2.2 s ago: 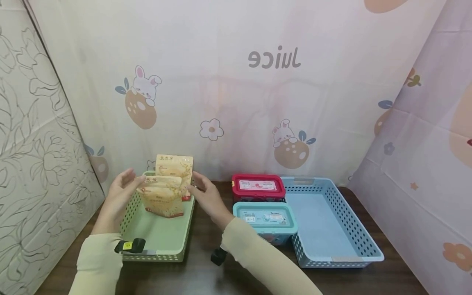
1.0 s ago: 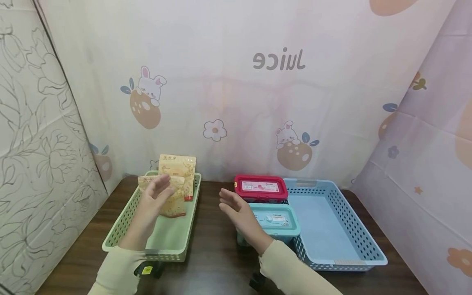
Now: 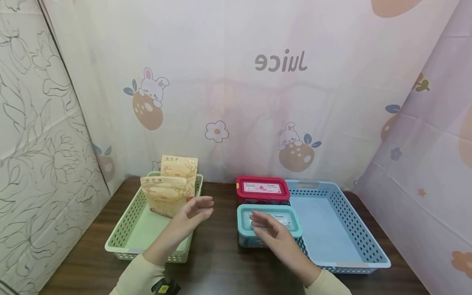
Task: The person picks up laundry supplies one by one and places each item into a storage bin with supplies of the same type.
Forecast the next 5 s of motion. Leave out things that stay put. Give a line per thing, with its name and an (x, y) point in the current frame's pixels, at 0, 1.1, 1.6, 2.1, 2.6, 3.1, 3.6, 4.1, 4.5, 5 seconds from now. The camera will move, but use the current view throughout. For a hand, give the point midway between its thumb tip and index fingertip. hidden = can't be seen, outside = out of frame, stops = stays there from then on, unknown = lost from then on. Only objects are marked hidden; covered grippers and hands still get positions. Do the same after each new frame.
teal laundry pod box: (270, 225) (270, 225) (270, 225) (269, 225) (269, 225) (269, 225) (268, 225) (268, 225) (263, 226) (257, 227)
left hand: (219, 206) (250, 209) (249, 211) (249, 213) (249, 216) (249, 216) (249, 216) (247, 216) (242, 217) (235, 217)
right hand: (260, 221) (294, 219) (303, 215) (303, 217) (303, 218) (303, 218) (302, 219) (300, 218) (295, 219) (289, 221)

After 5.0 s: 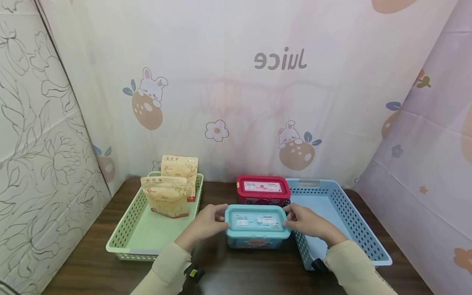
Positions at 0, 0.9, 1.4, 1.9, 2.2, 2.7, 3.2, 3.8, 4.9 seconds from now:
teal laundry pod box: (257, 226) (251, 227) (251, 228) (252, 228) (252, 228) (251, 227) (252, 225) (253, 219) (260, 207)
left hand: (236, 217) (230, 218) (228, 219) (228, 221) (229, 221) (229, 221) (229, 218) (228, 208) (234, 197)
right hand: (290, 220) (284, 223) (285, 220) (285, 221) (285, 222) (284, 222) (286, 219) (290, 211) (301, 199)

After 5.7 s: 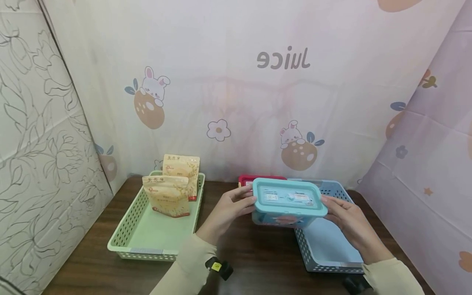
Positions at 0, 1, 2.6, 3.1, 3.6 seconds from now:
teal laundry pod box: (288, 202) (318, 196) (328, 193) (326, 195) (325, 197)
left hand: (263, 193) (293, 186) (310, 186) (309, 189) (308, 194)
right hand: (329, 199) (356, 196) unknown

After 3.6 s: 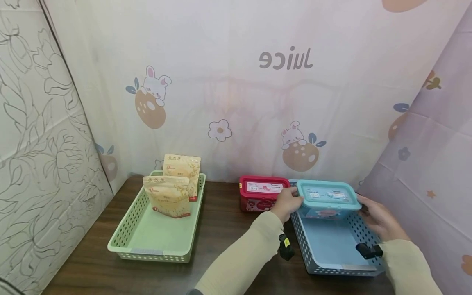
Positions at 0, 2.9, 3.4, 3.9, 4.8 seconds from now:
left hand: (310, 195) (296, 185) (271, 176) (259, 172) (252, 178)
right hand: (362, 196) (355, 186) (319, 181) (302, 181) (295, 185)

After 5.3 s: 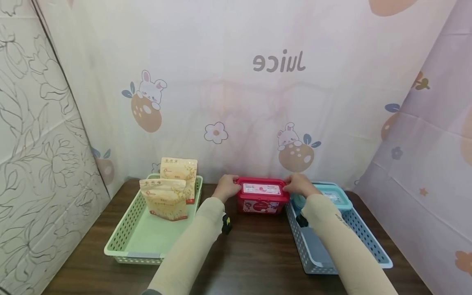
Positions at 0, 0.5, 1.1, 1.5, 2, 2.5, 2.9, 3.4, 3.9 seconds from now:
red laundry pod box: (263, 195) (262, 196) (259, 200) (255, 206) (252, 213) (250, 221) (249, 228) (248, 237) (248, 242)
left hand: (247, 182) (246, 183) (242, 190) (239, 197) (234, 203) (231, 211) (228, 218) (226, 228) (225, 232)
right hand: (290, 188) (290, 189) (288, 193) (286, 200) (284, 207) (281, 214) (281, 221) (281, 230) (281, 236)

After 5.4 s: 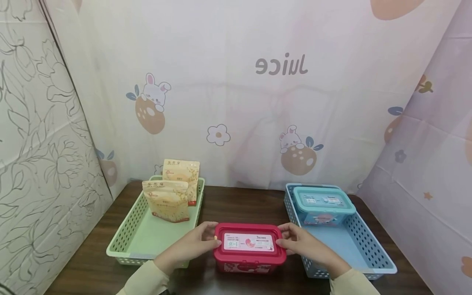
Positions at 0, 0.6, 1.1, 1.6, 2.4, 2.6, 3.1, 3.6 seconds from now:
red laundry pod box: (249, 247) (249, 247) (249, 247) (249, 246) (252, 236) (252, 234) (256, 228) (261, 224)
left hand: (227, 234) (227, 236) (227, 238) (226, 237) (226, 224) (225, 221) (226, 215) (232, 211)
right hand: (283, 237) (285, 238) (286, 239) (286, 239) (292, 226) (293, 223) (298, 217) (304, 214)

